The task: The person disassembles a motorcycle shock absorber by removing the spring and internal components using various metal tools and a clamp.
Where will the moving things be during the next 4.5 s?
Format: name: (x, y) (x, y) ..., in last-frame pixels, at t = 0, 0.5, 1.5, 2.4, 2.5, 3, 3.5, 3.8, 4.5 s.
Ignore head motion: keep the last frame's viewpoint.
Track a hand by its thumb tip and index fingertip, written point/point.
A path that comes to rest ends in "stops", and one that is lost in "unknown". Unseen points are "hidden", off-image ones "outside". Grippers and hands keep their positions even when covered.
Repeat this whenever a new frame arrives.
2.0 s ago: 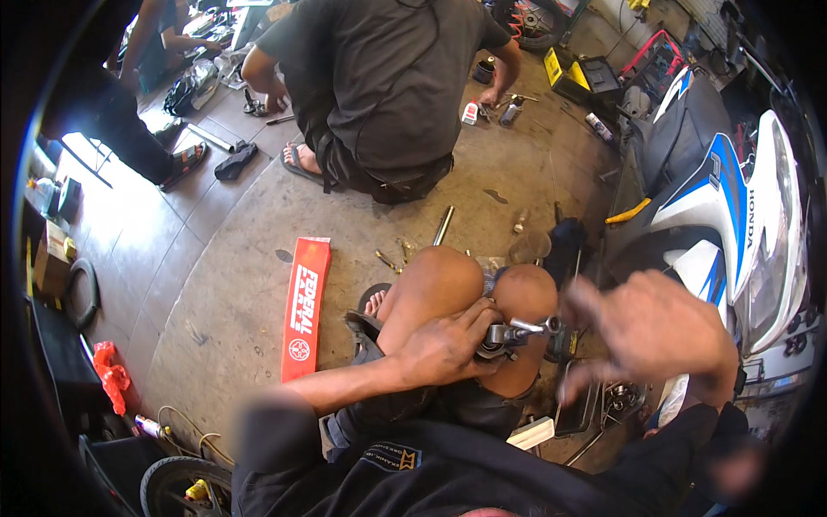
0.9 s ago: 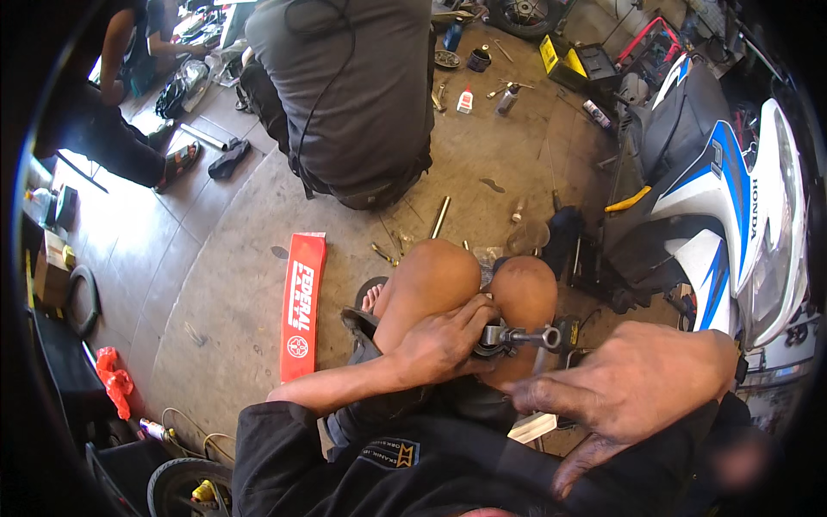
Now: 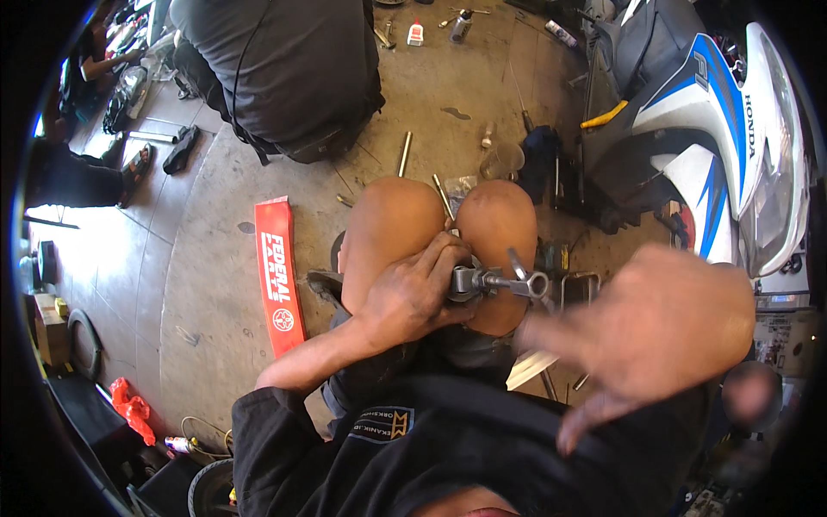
motorcycle fork shock absorber tube: (457, 277) (450, 277) (450, 269) (448, 268) (452, 266) (443, 285) (440, 280) (450, 256) (455, 264)
steel puller clamp with threaded screw: (488, 280) (472, 283) (469, 279) (457, 284) (460, 286) (457, 321) (444, 318) (468, 281) (483, 247)
long L-shaped hex key: (532, 287) (479, 365) (458, 367) (431, 363) (438, 371) (447, 408) (435, 406) (452, 385) (487, 353)
left hand: (469, 305)/(464, 254) (466, 301)/(459, 254) (461, 316)/(428, 253) (465, 311)/(440, 248) (465, 319)/(442, 250) (455, 327)/(439, 264) (453, 318)/(436, 260) (465, 307)/(442, 234) (476, 288)/(451, 225)
right hand: (580, 433)/(550, 328) (544, 283)/(545, 217) (477, 292)/(482, 257) (490, 293)/(496, 257) (481, 299)/(491, 260) (474, 316)/(488, 285) (465, 319)/(483, 298) (471, 299)/(484, 286) (477, 276)/(489, 248)

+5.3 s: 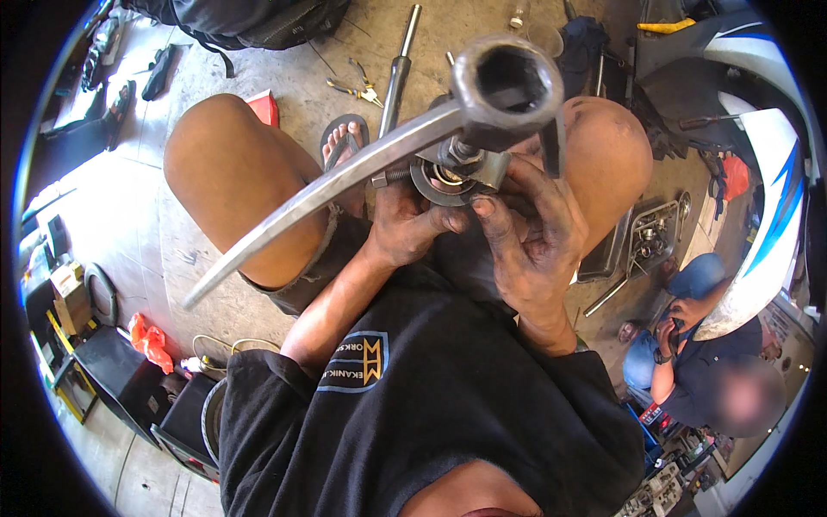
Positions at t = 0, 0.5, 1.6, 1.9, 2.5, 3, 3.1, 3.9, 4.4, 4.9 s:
motorcycle fork shock absorber tube: (445, 184) (449, 152) (444, 155) (436, 154) (439, 158) (440, 154) (441, 157) (441, 159) (445, 159) (447, 158)
steel puller clamp with threaded screw: (465, 150) (475, 181) (473, 197) (468, 191) (472, 181) (467, 177) (473, 177) (478, 186) (483, 182) (485, 177)
long L-shaped hex key: (333, 184) (369, 249) (360, 284) (347, 255) (352, 210) (342, 206) (351, 200) (352, 212) (359, 203) (361, 191)
left hand: (467, 229)/(437, 118) (470, 237)/(440, 119) (437, 233)/(409, 130) (366, 224)/(399, 127) (347, 192)/(369, 150) (358, 190)/(372, 150) (355, 191)/(358, 132) (355, 182)/(343, 135) (361, 180)/(351, 136) (370, 173)/(357, 134)
right hand: (473, 202)/(496, 161) (476, 204)/(493, 164) (434, 224)/(462, 156) (422, 221)/(455, 159) (435, 211)/(464, 154) (436, 214)/(465, 157) (435, 214)/(465, 158) (430, 216)/(470, 160) stops

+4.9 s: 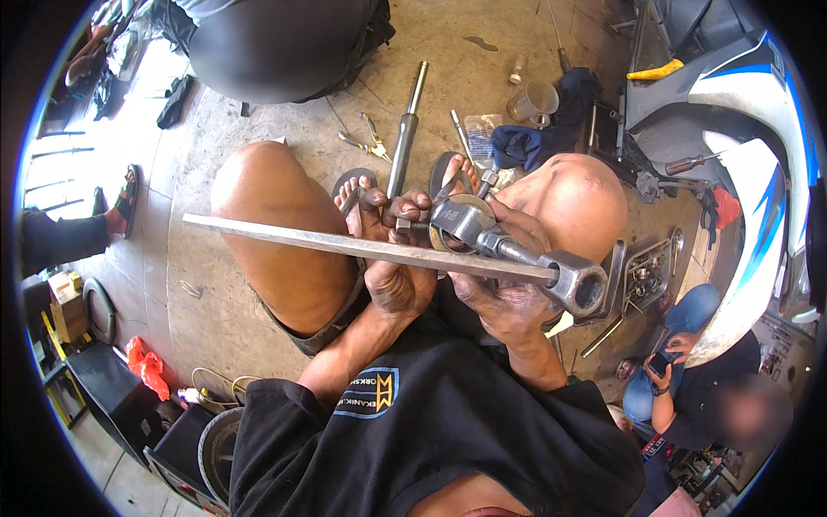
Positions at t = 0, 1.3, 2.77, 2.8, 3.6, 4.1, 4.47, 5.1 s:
motorcycle fork shock absorber tube: (459, 224) (448, 225) (424, 266) (424, 267) (420, 274) (440, 289) (442, 291) (438, 285)
steel puller clamp with threaded screw: (491, 240) (446, 278) (429, 315) (429, 314) (429, 316) (457, 340) (457, 343) (444, 327)
long L-shaped hex key: (384, 251) (325, 312) (353, 403) (352, 403) (338, 388) (356, 407) (355, 409) (335, 336)
left hand: (394, 236)/(380, 199) (393, 256)/(366, 221) (461, 308)/(438, 244) (461, 308)/(436, 243) (450, 327)/(411, 241) (457, 336)/(440, 262) (455, 333)/(440, 264) (430, 311)/(435, 262)
right hand: (447, 272)/(481, 224) (442, 292)/(468, 245) (447, 306)/(468, 287) (447, 305)/(466, 288) (480, 261)/(482, 257) (452, 255)/(459, 242) (452, 256)/(455, 246) (463, 263)/(471, 253)

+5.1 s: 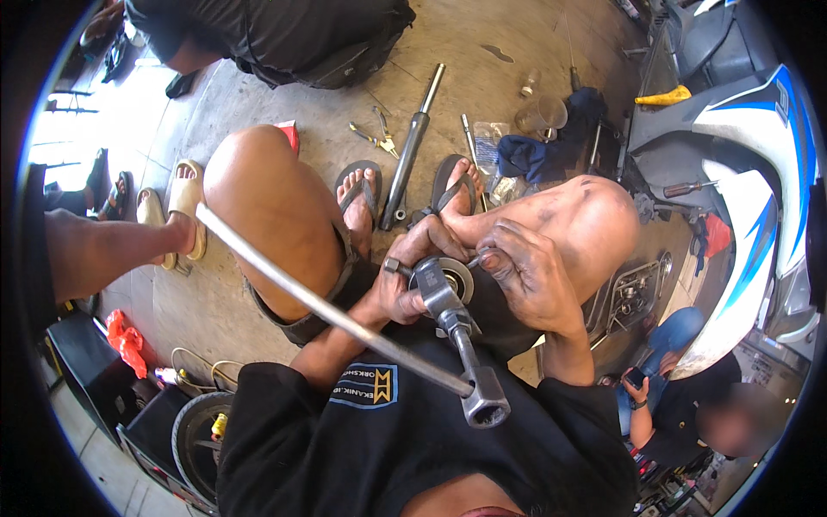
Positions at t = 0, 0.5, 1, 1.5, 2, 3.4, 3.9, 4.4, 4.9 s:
motorcycle fork shock absorber tube: (450, 277) (447, 233) (431, 264) (434, 281) (443, 266) (441, 272) (439, 282) (428, 287) (431, 264)
steel puller clamp with threaded screw: (452, 318) (482, 240) (451, 300) (442, 331) (453, 307) (450, 315) (445, 330) (420, 340) (426, 317)
long L-shaped hex key: (341, 321) (457, 112) (574, 271) (575, 337) (587, 297) (585, 296) (579, 323) (553, 340) (571, 326)
left hand: (442, 301)/(446, 255) (377, 226)/(434, 189) (344, 264)/(452, 243) (402, 241)/(458, 262) (403, 220)/(463, 247) (403, 231)/(460, 250) (403, 241)/(459, 259) (363, 250)/(441, 269) (386, 234)/(405, 221)
right hand: (478, 256)/(483, 248) (505, 231)/(494, 241) (447, 324)/(445, 308) (465, 288)/(475, 272) (479, 279)/(504, 249) (443, 345)/(429, 345) (476, 335)/(482, 342) (456, 297)/(470, 268) (461, 285)/(478, 262)

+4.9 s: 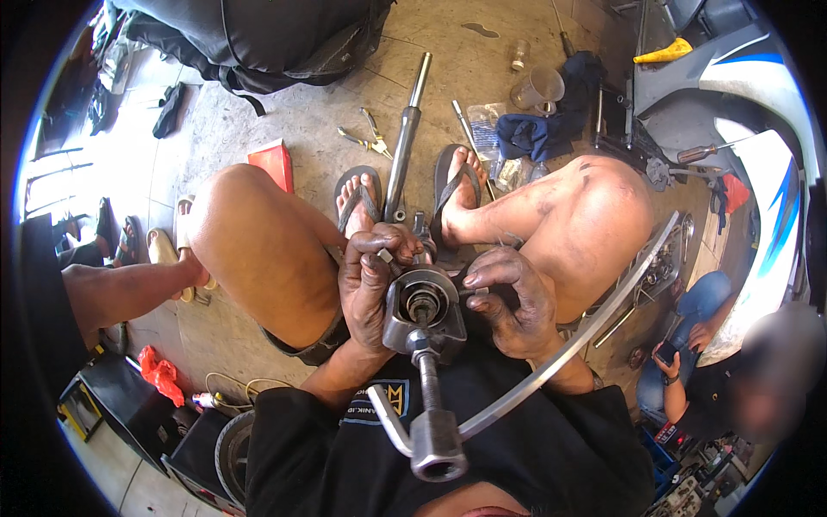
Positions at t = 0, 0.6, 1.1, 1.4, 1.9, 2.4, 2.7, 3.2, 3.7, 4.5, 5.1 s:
motorcycle fork shock absorber tube: (421, 287) (415, 285) (420, 284) (420, 287) (406, 255) (436, 262) (457, 276) (461, 296) (395, 248) (389, 264) (403, 255)
steel puller clamp with threaded screw: (421, 344) (423, 331) (432, 327) (430, 327) (419, 294) (457, 301) (482, 310) (495, 336) (427, 247) (497, 272) (530, 266)
long L-shaped hex key: (579, 341) (573, 327) (579, 299) (567, 289) (449, 163) (377, 215) (391, 242) (408, 282) (540, 311) (594, 279) (586, 379)
left hand: (368, 264)/(388, 245) (363, 253)/(367, 243) (356, 270)/(380, 242) (350, 327)/(409, 259) (376, 314)/(362, 245) (429, 331)/(416, 231) (464, 343)/(451, 248) (483, 354)/(500, 299) (458, 272)/(392, 201) (485, 302)/(448, 258) (505, 295)/(486, 246)
right hand: (459, 303)/(473, 278) (454, 291)/(468, 272) (459, 278)/(466, 259) (459, 274)/(466, 257) (422, 340)/(448, 309) (456, 293)/(481, 272) (475, 301)/(493, 283) (463, 334)/(455, 313) (575, 473)/(541, 416) (650, 241)/(587, 199) (646, 390)/(580, 359)

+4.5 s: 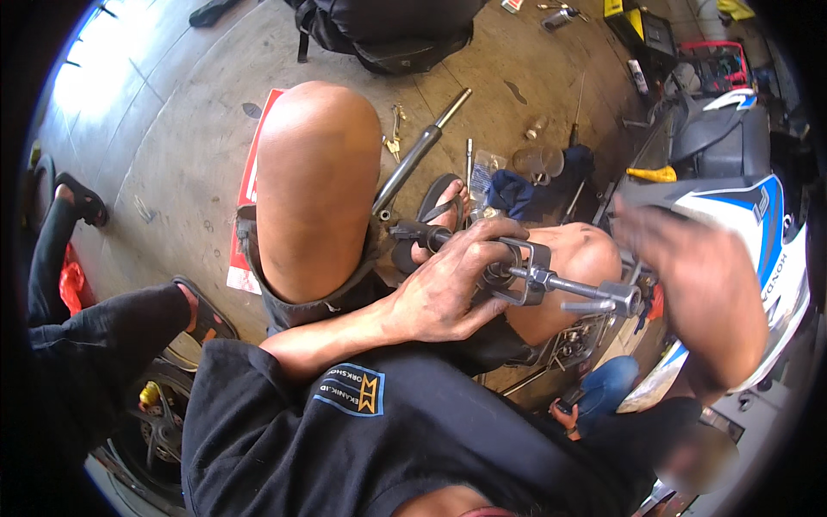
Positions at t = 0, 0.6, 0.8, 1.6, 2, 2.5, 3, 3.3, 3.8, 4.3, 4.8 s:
steel puller clamp with threaded screw: (539, 275) (557, 279) (554, 292) (551, 281) (559, 278) (557, 271) (549, 265) (557, 263) (549, 274) (544, 265) (550, 270)
long L-shaped hex key: (618, 287) (590, 362) (538, 150) (628, 259) (597, 159) (594, 175) (628, 235) (431, 283) (545, 144) (594, 172) (613, 177)
left hand: (508, 300)/(517, 252) (520, 300)/(537, 254) (514, 311)/(532, 268) (515, 297)/(525, 256) (519, 292)/(537, 244) (518, 287)/(529, 250) (517, 288)/(520, 248) (521, 301)/(528, 254) (511, 291)/(523, 250) (517, 289)/(519, 246) (517, 290)/(523, 252)
right hand: (655, 270)/(626, 241) (630, 370)/(588, 346) (630, 328)/(580, 296) (644, 222)/(604, 184) (625, 288)/(578, 233) (623, 283)/(593, 219) (677, 270)/(642, 217) (609, 364)/(545, 317) (626, 287)/(561, 233) (643, 248)/(598, 186) (629, 279)/(594, 210)

